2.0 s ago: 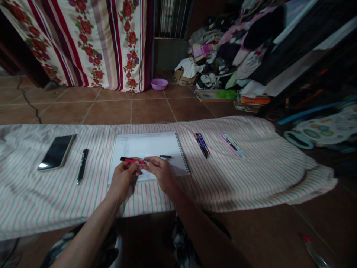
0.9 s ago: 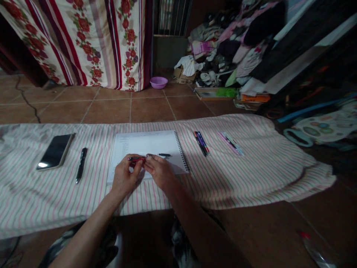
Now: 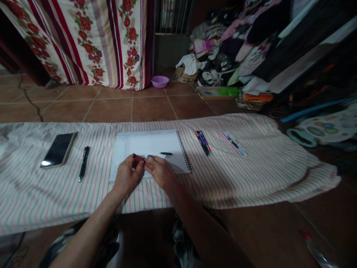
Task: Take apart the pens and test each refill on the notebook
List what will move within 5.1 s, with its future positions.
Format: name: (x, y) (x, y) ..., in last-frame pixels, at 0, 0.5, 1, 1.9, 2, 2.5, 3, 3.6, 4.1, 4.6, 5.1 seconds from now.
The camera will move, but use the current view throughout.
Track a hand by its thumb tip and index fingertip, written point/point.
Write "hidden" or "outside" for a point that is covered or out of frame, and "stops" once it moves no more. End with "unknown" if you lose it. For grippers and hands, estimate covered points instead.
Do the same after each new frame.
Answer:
pink pen barrel with black end: (139, 159) (133, 156) (124, 153) (108, 151) (108, 151) (123, 155) (126, 156) (124, 155) (121, 154) (125, 157) (126, 156)
left hand: (142, 162)/(141, 162) (140, 159)/(138, 160) (132, 155)/(131, 159) (109, 153)/(108, 151) (110, 153)/(110, 152) (131, 158)/(129, 162) (135, 159)/(132, 162) (131, 157)/(130, 160) (128, 156)/(128, 158) (130, 158)/(132, 159) (131, 158)/(132, 160)
right hand: (147, 155)/(147, 158) (146, 155)/(146, 158) (143, 156)/(144, 157) (139, 157)/(139, 159) (138, 157)/(139, 159) (139, 158)/(138, 158) (139, 160)/(140, 157) (139, 159)/(140, 158) (138, 160)/(138, 158) (141, 159)/(140, 158) (141, 158)/(141, 158)

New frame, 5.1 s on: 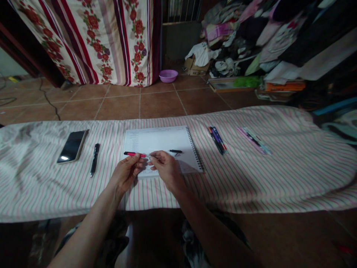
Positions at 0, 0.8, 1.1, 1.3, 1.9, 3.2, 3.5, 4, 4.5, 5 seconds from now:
pink pen barrel with black end: (136, 154) (140, 156) (140, 156) (141, 158) (144, 159) hidden hidden (143, 162) stops
left hand: (141, 156)/(142, 158) (147, 158)/(147, 164) (138, 159)/(138, 155) (140, 162)/(143, 155) (140, 160)/(144, 157) (145, 160)/(147, 157) (145, 161)/(146, 160) (139, 153)/(138, 153) (137, 146)/(136, 146) (141, 147)/(140, 146)
right hand: (151, 157)/(150, 156) (150, 157)/(150, 156) (150, 157)/(150, 156) (149, 159)/(149, 158) (157, 159)/(153, 159) (150, 160)/(148, 157) (149, 160)/(148, 159) (164, 151)/(161, 148) (174, 150)/(173, 146) (163, 151)/(161, 151)

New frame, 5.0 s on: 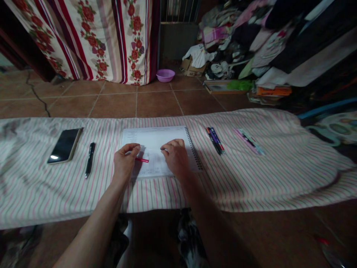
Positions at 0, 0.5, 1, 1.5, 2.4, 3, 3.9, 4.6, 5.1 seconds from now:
left hand: (140, 147)/(139, 146) (144, 148)/(143, 147) (145, 146)/(145, 145) (146, 146)/(145, 146) (147, 149)/(147, 149) (148, 152)/(149, 152) stops
right hand: (162, 150)/(160, 150) (165, 149)/(163, 151) (166, 148)/(164, 151) (165, 148)/(164, 151) (164, 149)/(163, 151) (164, 149)/(162, 152) (157, 154)/(152, 153) (156, 154)/(153, 154) (154, 156)/(153, 154)

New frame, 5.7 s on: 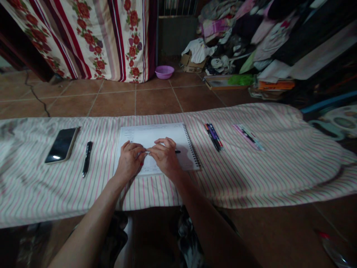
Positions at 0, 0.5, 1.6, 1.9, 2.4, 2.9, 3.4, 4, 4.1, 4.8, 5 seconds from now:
pink pen barrel with black end: (141, 164) (141, 164) (139, 157) (138, 154) (141, 156) (142, 156) (142, 155) (143, 156) stops
left hand: (145, 153)/(146, 152) (140, 156)/(142, 150) (136, 156)/(139, 155) (136, 155)/(138, 154) (139, 156)/(140, 154) (139, 157)/(141, 154) (139, 156)/(140, 154) (141, 156)/(142, 155) (141, 157)/(143, 155) stops
right hand: (148, 154)/(144, 151) (148, 154)/(146, 153) (147, 155)/(146, 155) (147, 155)/(146, 155) (146, 157)/(146, 156) (146, 157)/(146, 156) (146, 156)/(146, 156) (147, 155)/(147, 152) (147, 155)/(147, 154) (158, 158)/(145, 148) (159, 156)/(144, 147)

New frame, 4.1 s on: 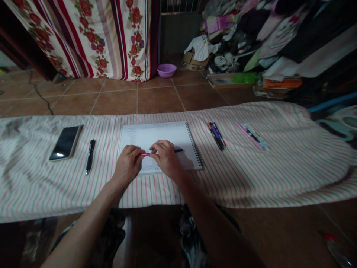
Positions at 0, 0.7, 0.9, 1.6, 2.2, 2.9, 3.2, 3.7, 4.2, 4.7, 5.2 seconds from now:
pink pen barrel with black end: (146, 154) (147, 155) (148, 155) (148, 155) (149, 155) (153, 155) (153, 154) (152, 152) (150, 156) (148, 159) (146, 158)
black pen grip section: (178, 150) (178, 150) (178, 150) (178, 150) (174, 150) (162, 153) (162, 152) (162, 151) (158, 155) (155, 160) (155, 158)
left hand: (144, 155)/(145, 154) (145, 156)/(148, 153) (145, 156)/(148, 153) (146, 156)/(149, 154) (147, 156)/(149, 154) (152, 156)/(154, 154) (152, 155)/(154, 153) (152, 155)/(153, 153) (148, 159)/(150, 156) (145, 162)/(148, 159) (144, 160)/(146, 159)
right hand: (149, 154)/(149, 152) (160, 156)/(147, 147) (161, 155)/(147, 146) (182, 150)/(170, 143) (174, 150)/(172, 150) (164, 153)/(160, 151) (162, 152)/(158, 152) (164, 151)/(158, 149) (161, 153)/(155, 154) (159, 153)/(156, 154) (159, 158)/(156, 155)

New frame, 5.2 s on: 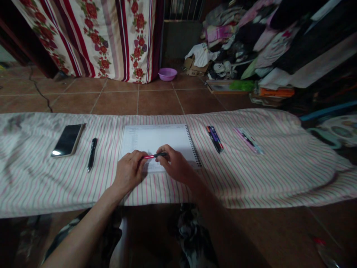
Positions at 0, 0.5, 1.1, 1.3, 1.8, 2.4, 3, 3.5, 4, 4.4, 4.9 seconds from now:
pink pen barrel with black end: (148, 157) (147, 158) (150, 159) (150, 159) (146, 158) (150, 159) (148, 158) (146, 159) (139, 152) (141, 151) (154, 154)
black pen grip section: (160, 155) (159, 155) (158, 158) (157, 157) (158, 155) (157, 157) (160, 154) (158, 155) (145, 144) (146, 142) (161, 145)
left hand: (146, 159)/(147, 158) (145, 161)/(146, 159) (146, 163)/(149, 162) (148, 162)/(148, 162) (145, 161)/(146, 161) (146, 163)/(148, 161) (146, 161)/(147, 161) (144, 162)/(145, 162) (140, 155)/(138, 154) (143, 154)/(141, 155) (155, 156)/(154, 157)
right hand: (160, 157)/(157, 155) (156, 156)/(156, 160) (157, 150)/(160, 167) (159, 149)/(159, 155) (156, 155)/(157, 158) (156, 150)/(161, 165) (156, 152)/(157, 155) (155, 156)/(155, 158) (173, 141)/(174, 139) (170, 147)/(169, 149) (159, 148)/(159, 151)

